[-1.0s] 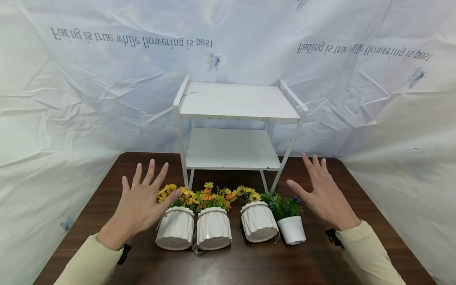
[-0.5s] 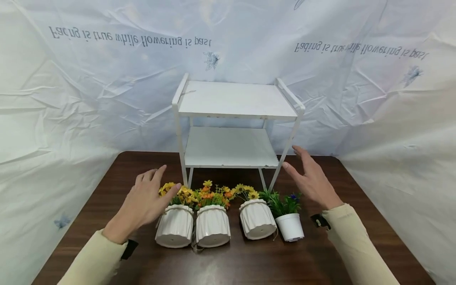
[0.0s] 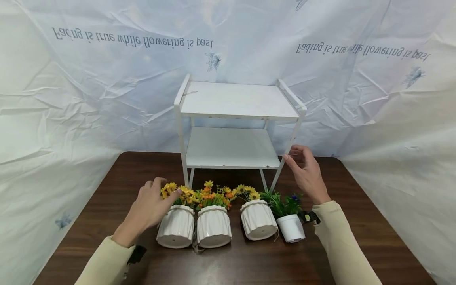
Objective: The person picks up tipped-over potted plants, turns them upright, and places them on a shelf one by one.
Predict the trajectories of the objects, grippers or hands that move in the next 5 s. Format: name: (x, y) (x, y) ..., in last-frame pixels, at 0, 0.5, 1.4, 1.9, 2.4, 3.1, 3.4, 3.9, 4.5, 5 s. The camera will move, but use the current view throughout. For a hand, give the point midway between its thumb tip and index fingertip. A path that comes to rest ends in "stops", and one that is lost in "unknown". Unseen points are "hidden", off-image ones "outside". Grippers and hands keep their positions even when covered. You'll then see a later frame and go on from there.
white ribbed pot with yellow daisies: (178, 217) (178, 217) (178, 217) (179, 217) (176, 211) (171, 199) (171, 196) (167, 191) (168, 186) (174, 173)
left hand: (173, 187) (178, 199) (183, 210) (181, 212) (178, 206) (173, 200) (172, 196) (169, 193) (171, 188) (179, 178)
right hand: (291, 152) (286, 157) stops

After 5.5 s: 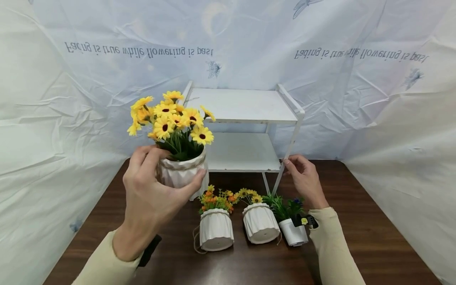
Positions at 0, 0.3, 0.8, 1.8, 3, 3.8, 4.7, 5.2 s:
white ribbed pot with yellow daisies: (182, 165) (185, 157) (192, 143) (197, 106) (209, 80) (213, 81) stops
left hand: (187, 168) (189, 161) (198, 145) (206, 108) (218, 81) (221, 77) (218, 77) (219, 91)

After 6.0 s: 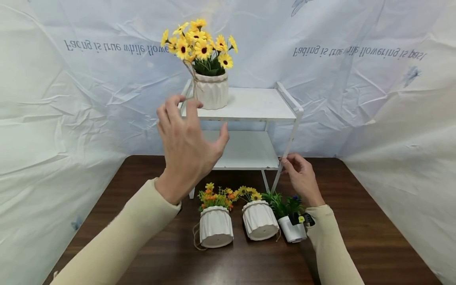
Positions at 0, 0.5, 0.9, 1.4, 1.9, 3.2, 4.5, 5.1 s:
white ribbed pot with orange flowers: (215, 216) (215, 216) (215, 216) (215, 216) (215, 216) (221, 214) (226, 201) (229, 199)
left hand: (214, 115) (215, 135) (220, 152) (217, 173) (220, 190) (225, 211) (231, 204) (234, 205)

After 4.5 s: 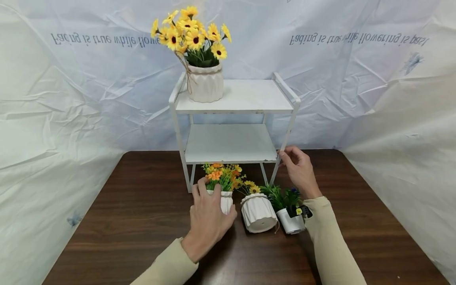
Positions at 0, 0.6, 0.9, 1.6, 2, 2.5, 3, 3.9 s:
white ribbed pot with orange flowers: (221, 196) (223, 194) (223, 199) (226, 195) (228, 188) (233, 177) (238, 171) (250, 155)
left hand: (228, 199) (232, 200) (230, 206) (236, 204) (240, 196) (245, 185) (250, 176) (260, 159)

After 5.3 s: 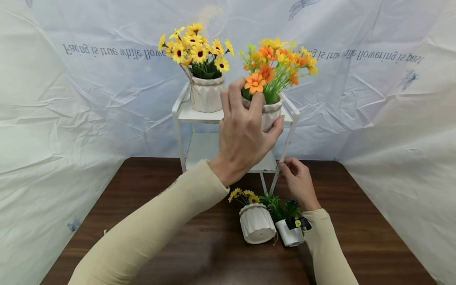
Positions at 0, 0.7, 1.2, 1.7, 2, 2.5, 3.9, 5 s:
white ribbed pot with orange flowers: (264, 107) (268, 88) (266, 82) (267, 80) (269, 81) (267, 82) stops
left hand: (275, 109) (280, 88) (277, 81) (279, 79) (282, 78) (280, 80) (275, 109) (267, 139)

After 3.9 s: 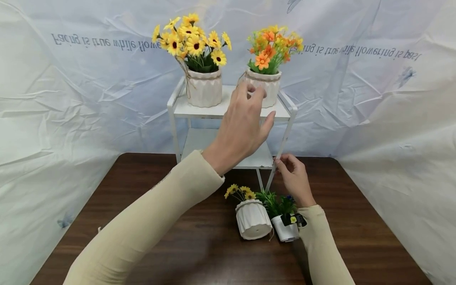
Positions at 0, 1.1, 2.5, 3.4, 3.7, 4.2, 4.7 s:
left hand: (273, 104) (264, 135) (258, 175) (256, 195) (256, 199) (256, 205) (256, 205)

